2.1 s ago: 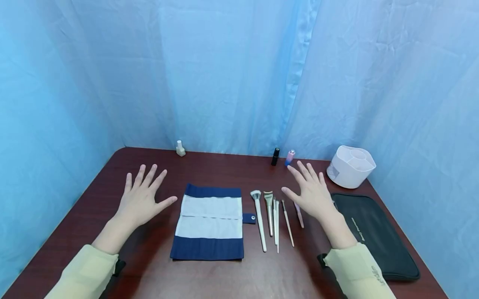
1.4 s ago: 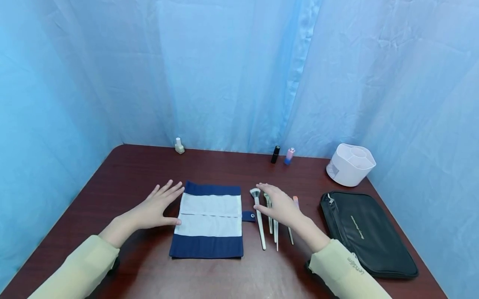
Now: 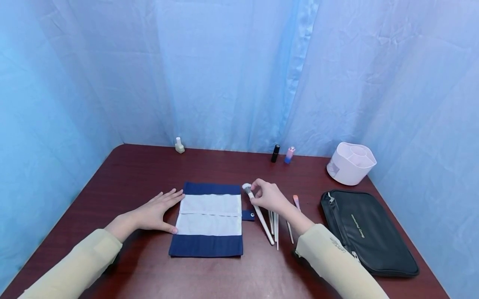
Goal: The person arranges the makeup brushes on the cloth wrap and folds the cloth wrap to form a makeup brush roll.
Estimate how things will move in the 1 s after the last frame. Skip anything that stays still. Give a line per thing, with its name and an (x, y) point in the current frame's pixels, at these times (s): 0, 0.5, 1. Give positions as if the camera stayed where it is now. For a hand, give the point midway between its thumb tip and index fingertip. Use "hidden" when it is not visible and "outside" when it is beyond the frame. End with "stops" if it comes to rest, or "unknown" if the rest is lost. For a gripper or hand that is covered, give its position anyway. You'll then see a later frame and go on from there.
white-handled fluffy fan brush: (259, 213) (249, 195) (229, 183)
right hand: (255, 194) (248, 177) (230, 164)

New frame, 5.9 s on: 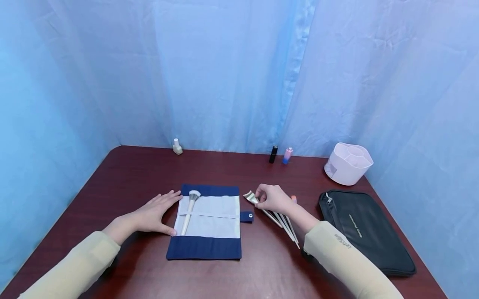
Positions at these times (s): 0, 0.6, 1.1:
gold curved contour brush: (263, 210) (247, 196) (220, 179)
right hand: (260, 200) (247, 187) (225, 171)

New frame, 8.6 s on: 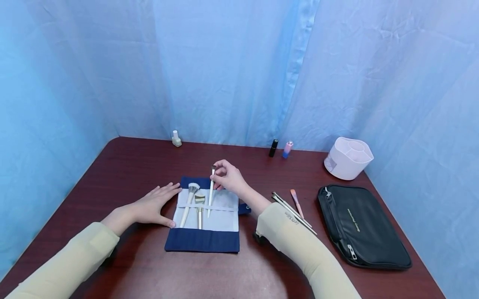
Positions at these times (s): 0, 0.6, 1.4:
white eyeshadow brush with dark bristles: (211, 191) (210, 207) (209, 212)
right hand: (216, 172) (215, 190) (215, 196)

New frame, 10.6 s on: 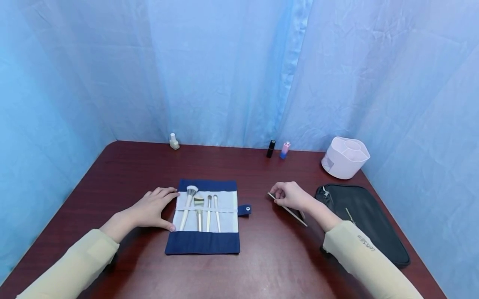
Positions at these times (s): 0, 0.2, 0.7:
thin rose-gold detail brush: (288, 209) (285, 207) (271, 193)
right hand: (276, 196) (274, 193) (263, 178)

